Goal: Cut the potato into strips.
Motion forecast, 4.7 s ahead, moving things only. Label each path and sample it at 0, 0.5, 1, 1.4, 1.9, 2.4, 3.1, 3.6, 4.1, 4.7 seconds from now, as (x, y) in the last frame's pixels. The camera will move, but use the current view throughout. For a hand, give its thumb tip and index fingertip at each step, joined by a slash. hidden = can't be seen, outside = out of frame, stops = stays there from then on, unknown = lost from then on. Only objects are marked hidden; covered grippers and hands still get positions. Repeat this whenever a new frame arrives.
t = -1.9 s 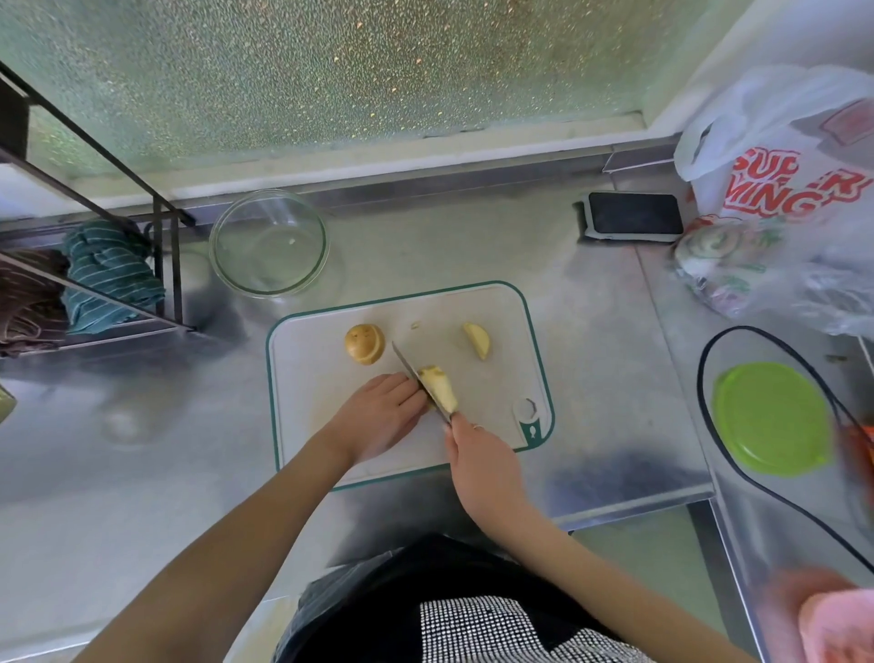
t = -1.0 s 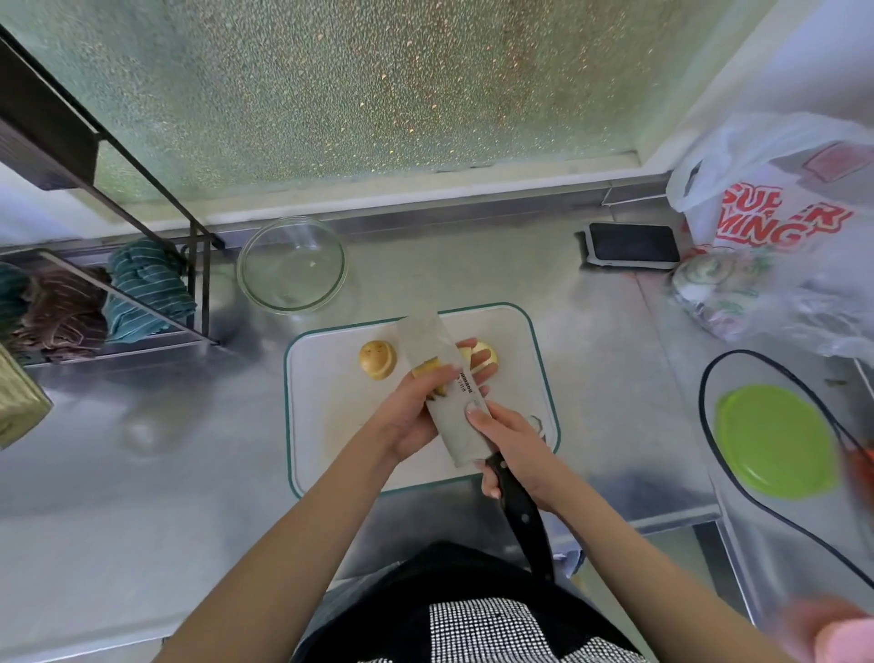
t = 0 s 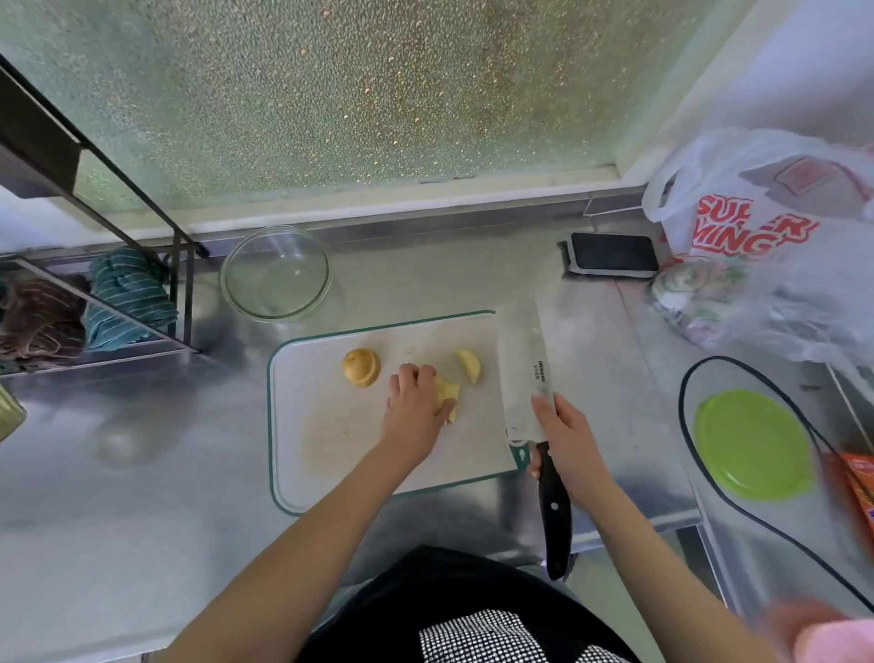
cleaver with black handle: (530, 427) (527, 431) (511, 398) (502, 403) (515, 402) (519, 413) (518, 409) (498, 405) (494, 407) (504, 400)
bunch of cut potato pieces: (440, 395) (440, 401) (424, 401) (424, 399) (424, 397) (426, 401) stops
flat potato chunk: hidden hidden hidden hidden (415, 353) (449, 360) (440, 373) (443, 378) (440, 387) (440, 387)
left hand: (451, 395)/(431, 368) (427, 433)/(439, 387) (422, 422)/(398, 368) (406, 416)/(401, 364) (409, 364)/(410, 345) (443, 366)/(443, 355) (420, 375)/(429, 357) (443, 386)/(449, 369) (409, 405)/(425, 370) (416, 360)/(420, 344)
right hand: (533, 394)/(524, 416) (527, 400)/(522, 424) (509, 384)/(514, 412) (500, 388)/(504, 413) (515, 389)/(515, 417) (521, 400)/(523, 429) (519, 397)/(524, 427) (498, 397)/(505, 428) (495, 399)/(501, 428) (506, 391)/(513, 420)

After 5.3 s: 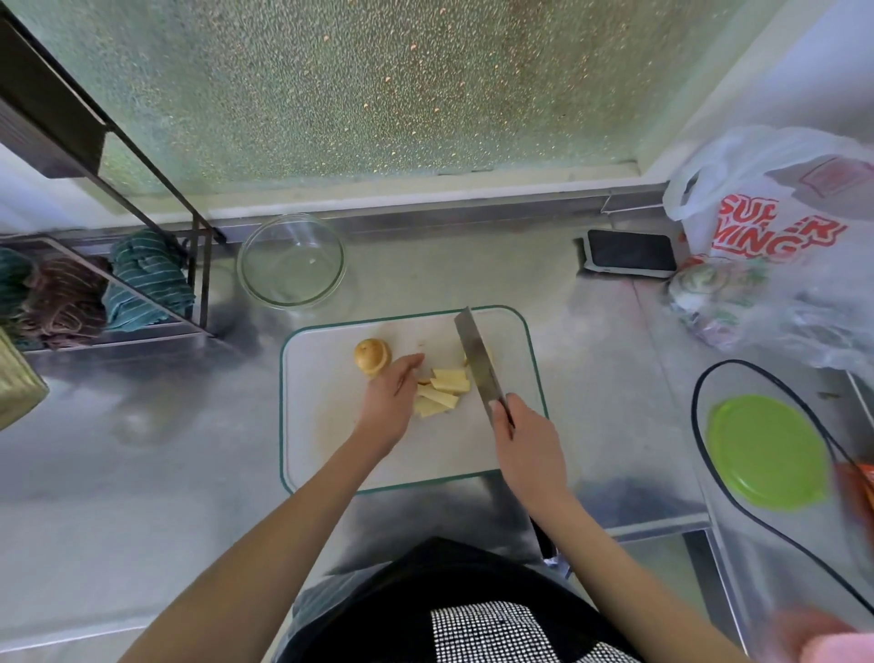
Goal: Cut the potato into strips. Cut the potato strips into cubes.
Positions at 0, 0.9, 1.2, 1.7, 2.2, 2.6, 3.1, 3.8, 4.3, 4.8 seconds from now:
cleaver with black handle: (496, 405) (507, 400) (513, 403) (479, 397) (480, 400) (469, 406) (469, 408) (482, 410) (456, 414) (465, 408)
flat potato chunk: (451, 380) (453, 383) (461, 323) stops
left hand: (411, 370)/(421, 355) (457, 382)/(457, 372) (437, 347)/(437, 332) (434, 426)/(438, 392) (432, 423)/(423, 384) (413, 378)/(414, 364) (421, 381)/(423, 381) (435, 416)/(425, 400) (439, 406)/(431, 404) (440, 404)/(432, 403)
right hand: (495, 402)/(498, 427) (507, 391)/(513, 418) (514, 397)/(520, 426) (478, 390)/(486, 414) (479, 395)/(487, 418) (468, 404)/(478, 426) (468, 404)/(476, 427) (482, 405)/(487, 432) (458, 421)/(460, 421) (472, 414)/(476, 420)

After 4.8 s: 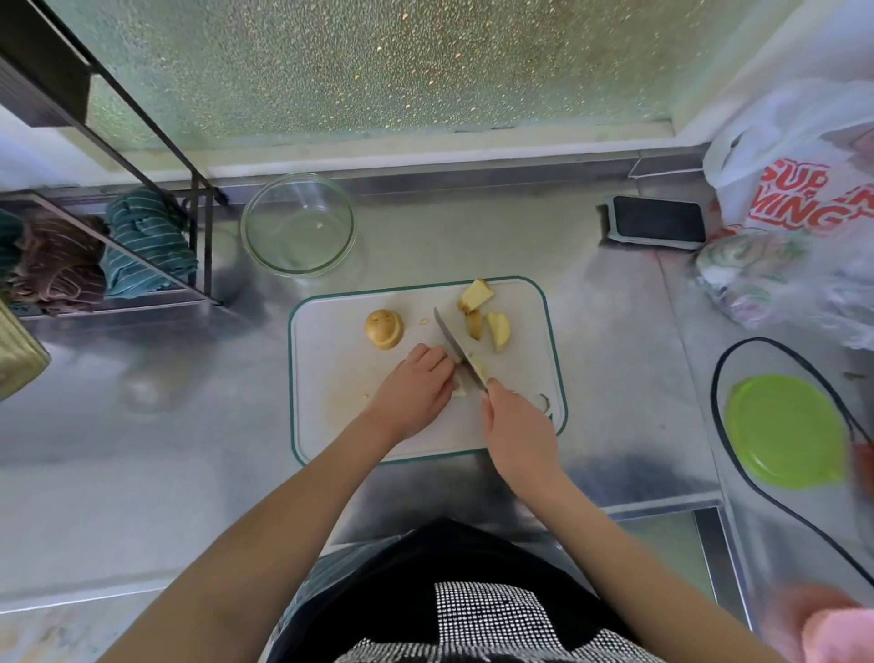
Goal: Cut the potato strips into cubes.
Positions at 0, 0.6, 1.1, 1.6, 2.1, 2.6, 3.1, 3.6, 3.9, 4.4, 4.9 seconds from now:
cleaver with black handle: (479, 383) (477, 387) (462, 393) (478, 390) (454, 391) (449, 390) (460, 399) (465, 394) (499, 371) (502, 376) (469, 375)
bunch of cut potato pieces: (457, 380) (448, 383) (442, 383) (443, 384) (443, 381) (444, 379) (429, 369) (440, 370) (451, 364) (451, 368) (444, 371)
left hand: (454, 379)/(445, 378) (441, 400)/(430, 379) (434, 396)/(424, 390) (437, 394)/(425, 389) (406, 393)/(420, 369) (411, 394)/(429, 374) (411, 342)/(411, 345) (451, 350)/(454, 344) (407, 341)/(413, 338) (430, 348)/(429, 321) (424, 361)/(422, 327)
right hand: (487, 389)/(490, 396) (479, 387)/(484, 406) (464, 397)/(467, 408) (479, 386)/(486, 406) (457, 393)/(461, 409) (452, 397)/(456, 405) (457, 371)/(452, 395) (463, 364)/(455, 387) (501, 366)/(506, 392) (504, 377)/(506, 397) (470, 381)/(477, 383)

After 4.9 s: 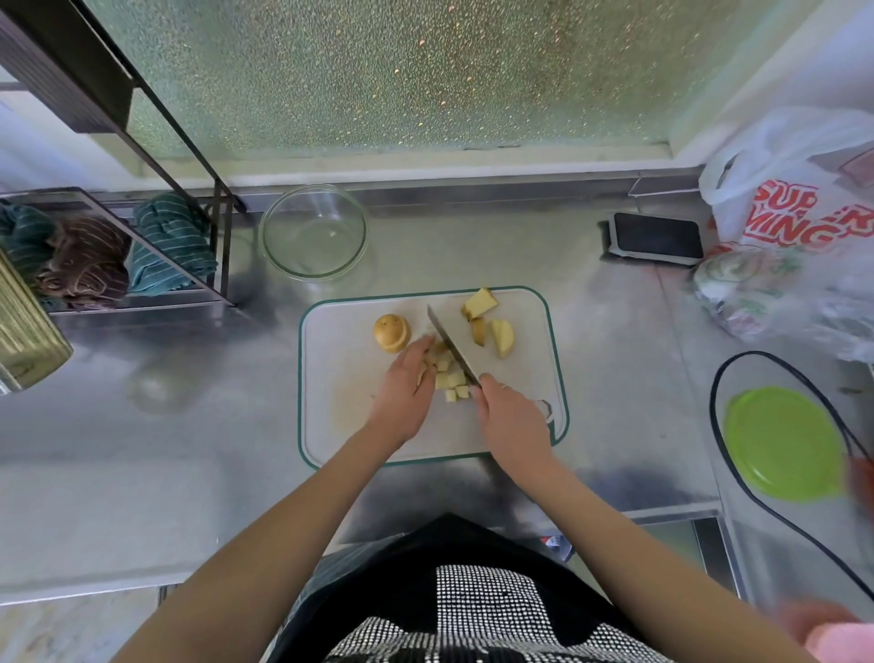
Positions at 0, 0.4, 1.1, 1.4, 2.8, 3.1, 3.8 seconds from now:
cleaver with black handle: (474, 379) (464, 371) (447, 405) (502, 388) (548, 402) (540, 397) (551, 410)
bunch of cut potato pieces: (449, 375) (432, 390) (414, 366) hidden (401, 372) stops
potato wedge: (501, 336) (501, 336) (501, 336) (501, 336) (501, 336) (501, 336) (512, 353)
flat potato chunk: (479, 303) (479, 303) (479, 303) (479, 303) (486, 323) (473, 382) (482, 397)
left hand: (431, 364)/(429, 332) (452, 408)/(420, 345) (416, 389)/(393, 352) (446, 356)/(447, 311) (476, 329)/(484, 307) (463, 389)/(475, 369) (497, 355)/(514, 338)
right hand: (474, 385)/(481, 387) (466, 373)/(467, 384) (448, 409)/(454, 417) (503, 388)/(503, 404) (551, 400)/(548, 426) (543, 392)/(537, 416) (555, 408)/(551, 433)

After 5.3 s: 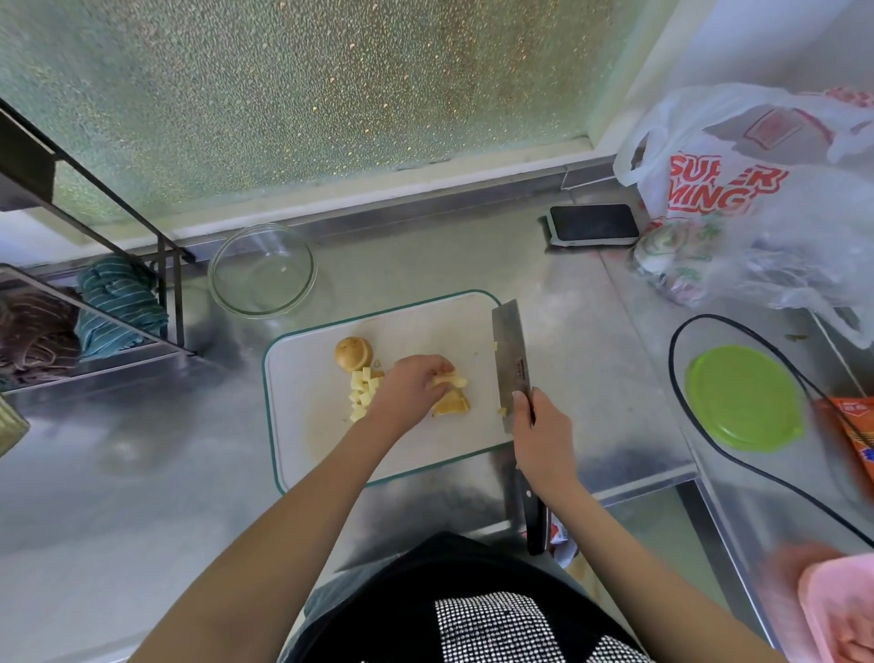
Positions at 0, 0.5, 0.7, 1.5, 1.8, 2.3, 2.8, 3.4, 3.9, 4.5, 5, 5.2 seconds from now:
cleaver with black handle: (515, 401) (502, 401) (482, 400) (477, 400) (467, 404) (460, 402) (483, 403) (457, 399) (451, 398) (477, 396) (455, 395) (450, 399)
potato wedge: (449, 380) (447, 382) (448, 381) (448, 380) (444, 381) (442, 380) (438, 378) (432, 381) (429, 380) (429, 380) hidden hidden
flat potato chunk: (451, 402) (451, 402) (451, 402) (453, 403) (452, 403) (450, 401) (453, 401) (442, 403) (440, 403) (441, 399) (433, 399) (433, 399)
left hand: (447, 381)/(450, 369) (439, 391)/(436, 382) (441, 387)/(433, 385) (445, 404)/(441, 396) (448, 409)/(444, 407) (445, 406)/(443, 403) (446, 405)/(438, 411) (437, 419)/(433, 395) (436, 415)/(428, 405) (442, 409)/(433, 403) (436, 417)/(416, 378) (435, 413)/(419, 378)
right hand: (518, 393)/(520, 421) (503, 393)/(503, 416) (485, 393)/(485, 413) (477, 398)/(478, 417) (467, 405)/(467, 418) (460, 405)/(461, 413) (482, 404)/(486, 412) (456, 398)/(459, 411) (449, 402)/(455, 415) (478, 395)/(483, 407) (455, 395)/(459, 416) (450, 400)/(453, 418)

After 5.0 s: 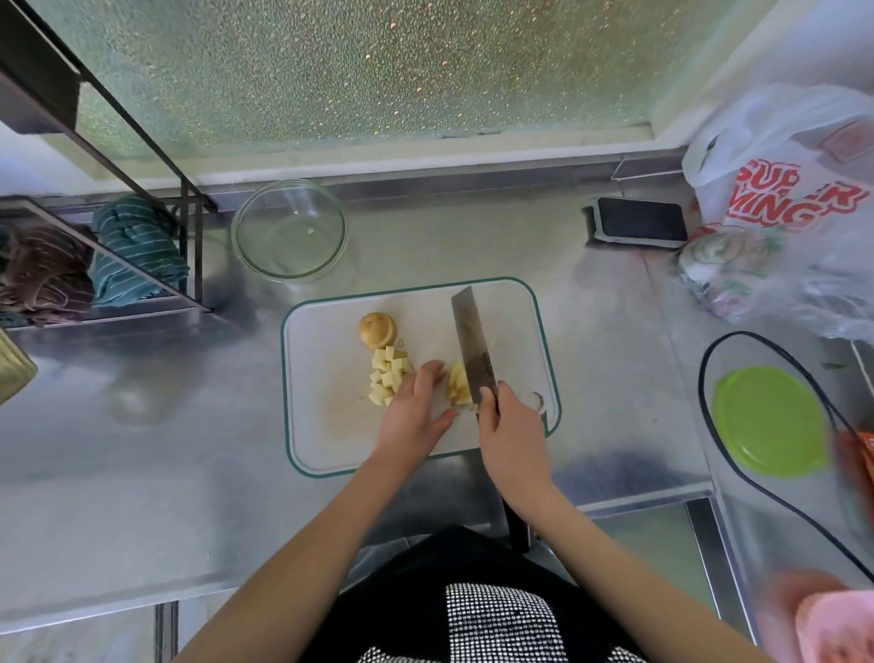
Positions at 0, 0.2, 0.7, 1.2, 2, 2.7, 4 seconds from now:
cleaver with black handle: (483, 388) (477, 391) (474, 393) (470, 398) (449, 397) (464, 368) (475, 373)
flat potato chunk: (459, 387) (459, 387) (459, 387) (459, 387) (415, 364) (433, 352) hidden
left hand: (458, 406)/(441, 363) (456, 401)/(443, 363) (442, 404)/(441, 382) (437, 407)/(444, 385) (419, 312)/(442, 306) (430, 337)/(440, 333) (456, 344)/(460, 324)
right hand: (484, 389)/(484, 409) (478, 392)/(477, 411) (476, 395)/(477, 414) (469, 403)/(474, 421) (441, 361)/(441, 391) (462, 335)/(450, 359) (476, 344)/(474, 376)

